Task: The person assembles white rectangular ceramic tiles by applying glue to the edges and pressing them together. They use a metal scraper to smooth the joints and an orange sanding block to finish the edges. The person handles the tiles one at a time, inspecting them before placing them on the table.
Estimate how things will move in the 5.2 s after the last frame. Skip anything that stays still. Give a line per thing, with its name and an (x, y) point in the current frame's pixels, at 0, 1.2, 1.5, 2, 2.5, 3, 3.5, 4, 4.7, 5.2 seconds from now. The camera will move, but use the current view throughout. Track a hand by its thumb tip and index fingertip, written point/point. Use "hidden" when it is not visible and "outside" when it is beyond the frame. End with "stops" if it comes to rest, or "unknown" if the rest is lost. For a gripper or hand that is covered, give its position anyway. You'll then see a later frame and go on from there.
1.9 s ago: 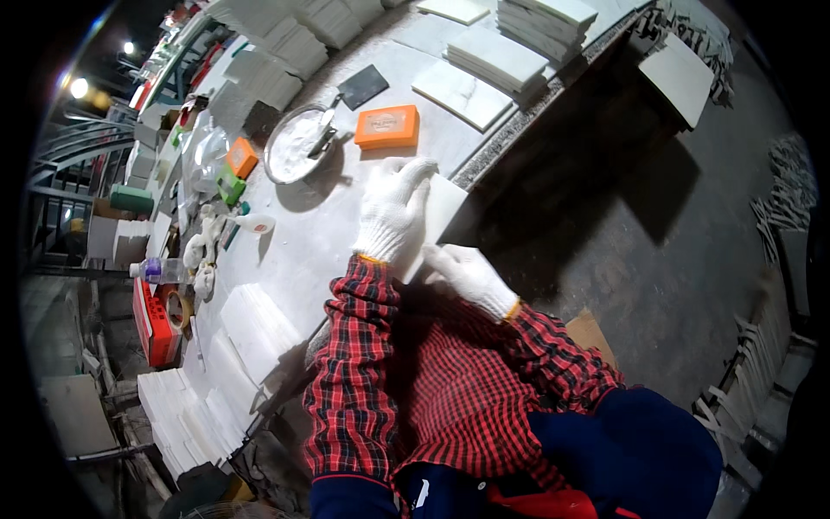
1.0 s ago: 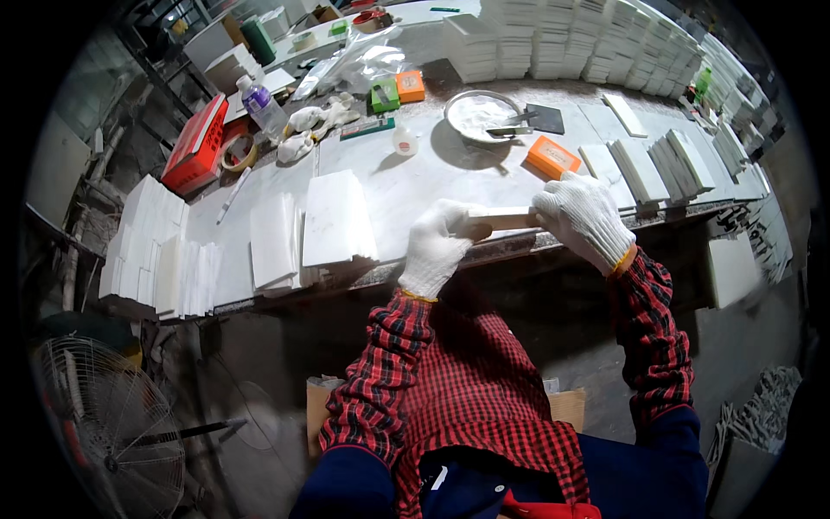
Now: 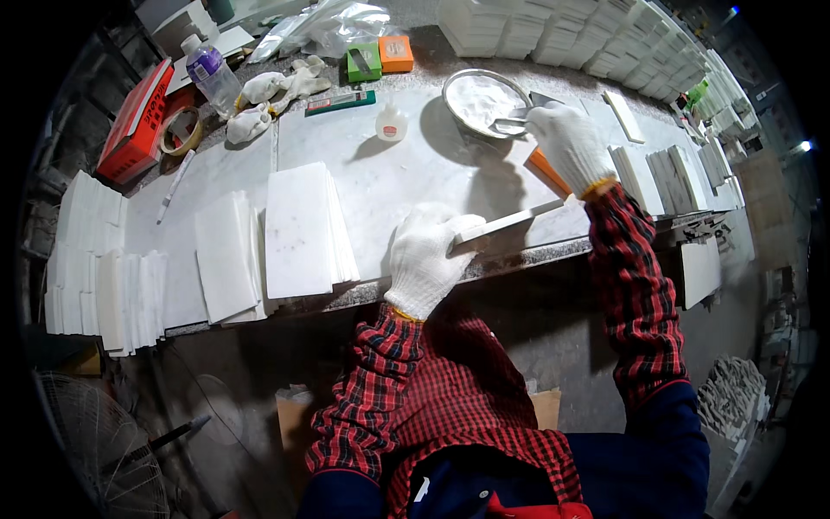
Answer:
white rectangular tile: (506, 223) (508, 216) (508, 215) (506, 216) (502, 228) (508, 241) (501, 246) (494, 222) (496, 258) (476, 294)
flat metal scraper blade: (517, 125) (478, 210) (480, 208) (475, 206) (546, 196) (580, 235) (565, 237) (489, 112) (512, 128) (512, 128)
left hand: (479, 242)/(476, 222) (468, 244)/(460, 231) (469, 243)/(462, 228) (470, 243)/(461, 232) (468, 245)/(474, 228) (457, 248)/(479, 232) (456, 247)/(484, 235) (475, 242)/(468, 222) (433, 186)/(470, 197) (433, 258)/(478, 248)
right hand: (532, 127)/(541, 124) (498, 233)/(496, 206) (492, 239)/(488, 209) (498, 229)/(494, 203) (556, 224)/(553, 201) (575, 260)/(574, 242) (576, 244)/(566, 245) (506, 110)/(502, 107) (536, 255)/(515, 246) (503, 289)/(492, 291)

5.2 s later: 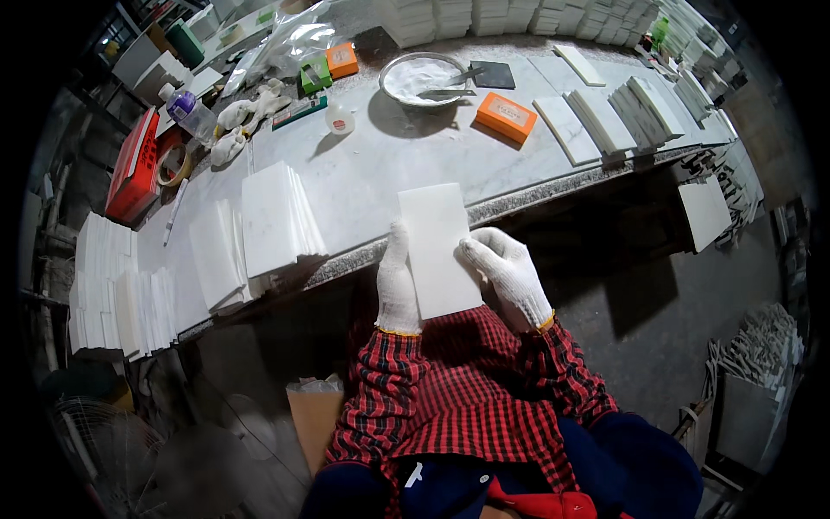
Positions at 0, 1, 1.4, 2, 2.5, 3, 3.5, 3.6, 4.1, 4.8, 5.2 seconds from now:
white rectangular tile: (440, 250) (455, 262) (463, 264) (481, 268) (461, 258) (436, 255) (426, 259) (424, 255) (428, 258) (451, 219) (430, 257)
orange sanding block: (506, 117) (506, 117) (500, 112) (509, 208) (506, 262) (494, 129) (491, 272) (512, 238) (502, 148) stops
left hand: (388, 221)/(435, 208) (410, 227)/(451, 219) (444, 238)/(459, 223) (465, 245)/(471, 225) (443, 232)/(450, 217) (410, 229)/(421, 215) (390, 229)/(399, 216) (378, 229)/(391, 215) (362, 233)/(387, 213) (423, 256)/(412, 216) (431, 268)/(414, 218)
right hand: (465, 241)/(460, 248) (479, 196)/(472, 189) (499, 128)/(516, 104) (510, 229)/(519, 194) (503, 263)/(515, 222) (486, 135)/(500, 105) (491, 277)/(499, 235) (506, 243)/(515, 205) (495, 232)/(489, 211) (525, 203)/(499, 202) (462, 246)/(457, 237)

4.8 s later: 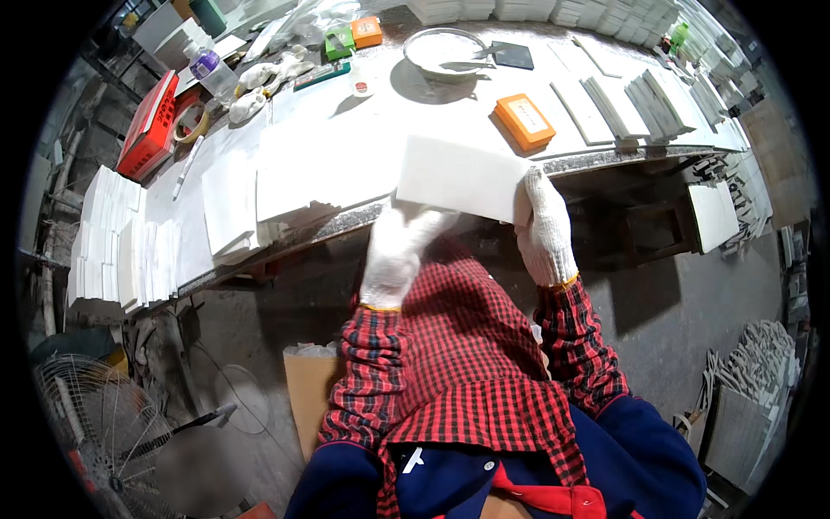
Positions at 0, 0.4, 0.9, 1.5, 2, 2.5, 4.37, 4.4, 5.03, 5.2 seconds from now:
white rectangular tile: (464, 179) (442, 211) (434, 187) (427, 171) (424, 166) (428, 160) (431, 167) stops
flat metal scraper blade: (468, 65) (468, 65) (468, 65) (468, 65) (468, 65) (463, 71) (470, 125) (470, 126) (468, 133) (468, 133)
left hand: (435, 210)/(426, 174) (443, 222)/(429, 172) (431, 199)/(427, 164) (430, 172)/(414, 146) (425, 168)/(408, 139) (430, 169)/(412, 141) (437, 176)/(419, 142) stops
right hand: (538, 168)/(512, 168) (475, 201)/(470, 195) (454, 179)/(451, 161) (448, 156)/(436, 138) (488, 89)/(495, 68) (485, 79)/(479, 66) (508, 124)/(496, 125) (509, 125)/(496, 127) (507, 133)/(497, 129) (507, 134)/(496, 128)

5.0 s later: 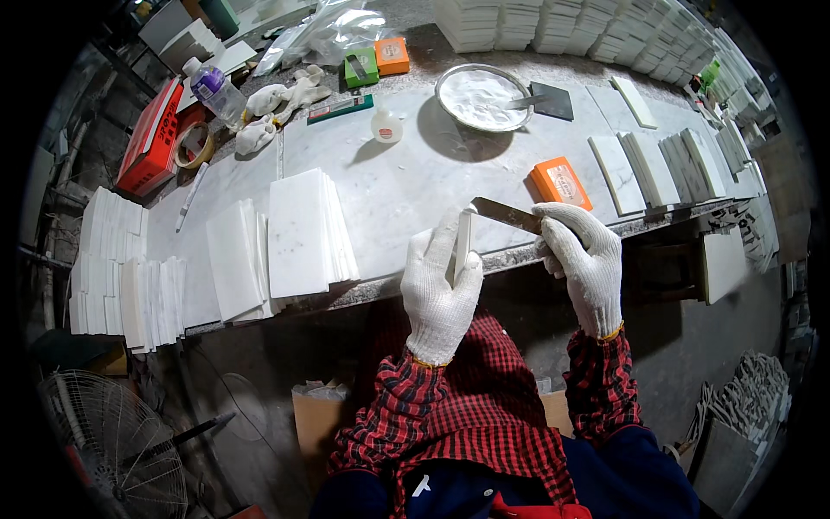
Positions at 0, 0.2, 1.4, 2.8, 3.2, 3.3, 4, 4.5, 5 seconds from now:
flat metal scraper blade: (507, 215) (508, 216) (519, 111) (513, 109) stops
small translucent glue bottle: (386, 125) (386, 125) (386, 125) (386, 125) (386, 125) (386, 125) (479, 122) (551, 233) (549, 226)
left hand: (465, 257)/(450, 213) (467, 258)/(452, 214) (470, 251)/(456, 212) (475, 250)/(440, 193) (479, 252)/(449, 198) stops
right hand: (549, 222)/(538, 211) (549, 224)/(537, 210) (549, 119)/(541, 108) (528, 99)/(525, 95) (456, 126)/(452, 109) (430, 137)/(427, 120) (489, 131)/(479, 126) (559, 234)/(549, 224) (555, 223)/(549, 215)

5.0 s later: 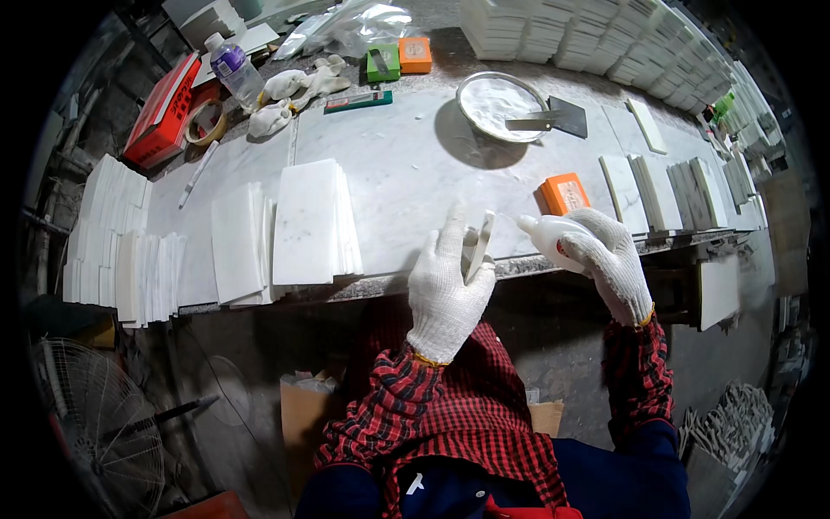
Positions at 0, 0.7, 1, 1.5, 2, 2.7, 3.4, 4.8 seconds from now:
white rectangular tile: (480, 247) (480, 246) (480, 246) (477, 243) (476, 245) (476, 217) (483, 169) (497, 186)
flat metal scraper blade: (528, 125) (528, 125) (528, 125) (528, 125) (528, 125) (530, 126) (544, 114) (538, 128)
small translucent glue bottle: (558, 240) (556, 238) (558, 236) (435, 111) (404, 133) stops
left hand: (479, 259)/(457, 204) (482, 261)/(456, 205) (482, 262)/(455, 204) (477, 257)/(450, 201) (477, 258)/(449, 203) (475, 225)/(457, 157) (491, 156)/(483, 96) (503, 160)/(475, 121)
right hand: (563, 238)/(557, 229) (563, 235)/(557, 226) (567, 232)/(556, 227) (437, 122)/(439, 117) (416, 140)/(418, 125) (545, 127)/(551, 116) (569, 116)/(556, 119) (552, 131)/(549, 125)

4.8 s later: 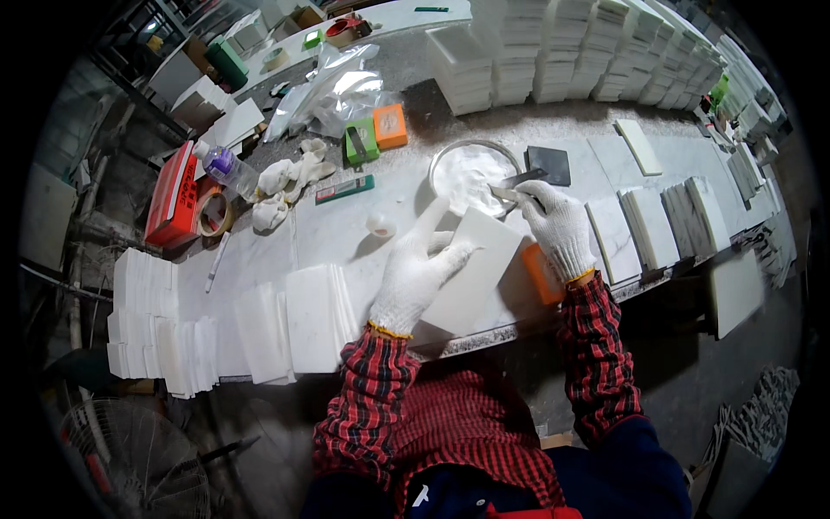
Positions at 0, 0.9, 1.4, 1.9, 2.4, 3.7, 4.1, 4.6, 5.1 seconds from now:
white rectangular tile: (469, 271) (455, 315) (453, 316) (451, 319) (452, 321) (446, 316) stops
flat metal scraper blade: (511, 196) (523, 305) (479, 295) (469, 307) (463, 319) (480, 292) (468, 294) (470, 295) (505, 286)
left hand: (470, 249)/(446, 205) (446, 312)/(468, 270) (432, 315)/(435, 302) (433, 316)/(432, 309) (431, 315)/(432, 305) (436, 318)/(436, 304) (427, 322)/(434, 304) stops
right hand: (526, 194)/(524, 186) (541, 317)/(538, 312) (500, 277)/(505, 280) (483, 291)/(490, 282) (486, 301)/(492, 296) (494, 315)/(479, 299) (482, 320)/(466, 304) (485, 318)/(470, 302) (516, 315)/(502, 294)

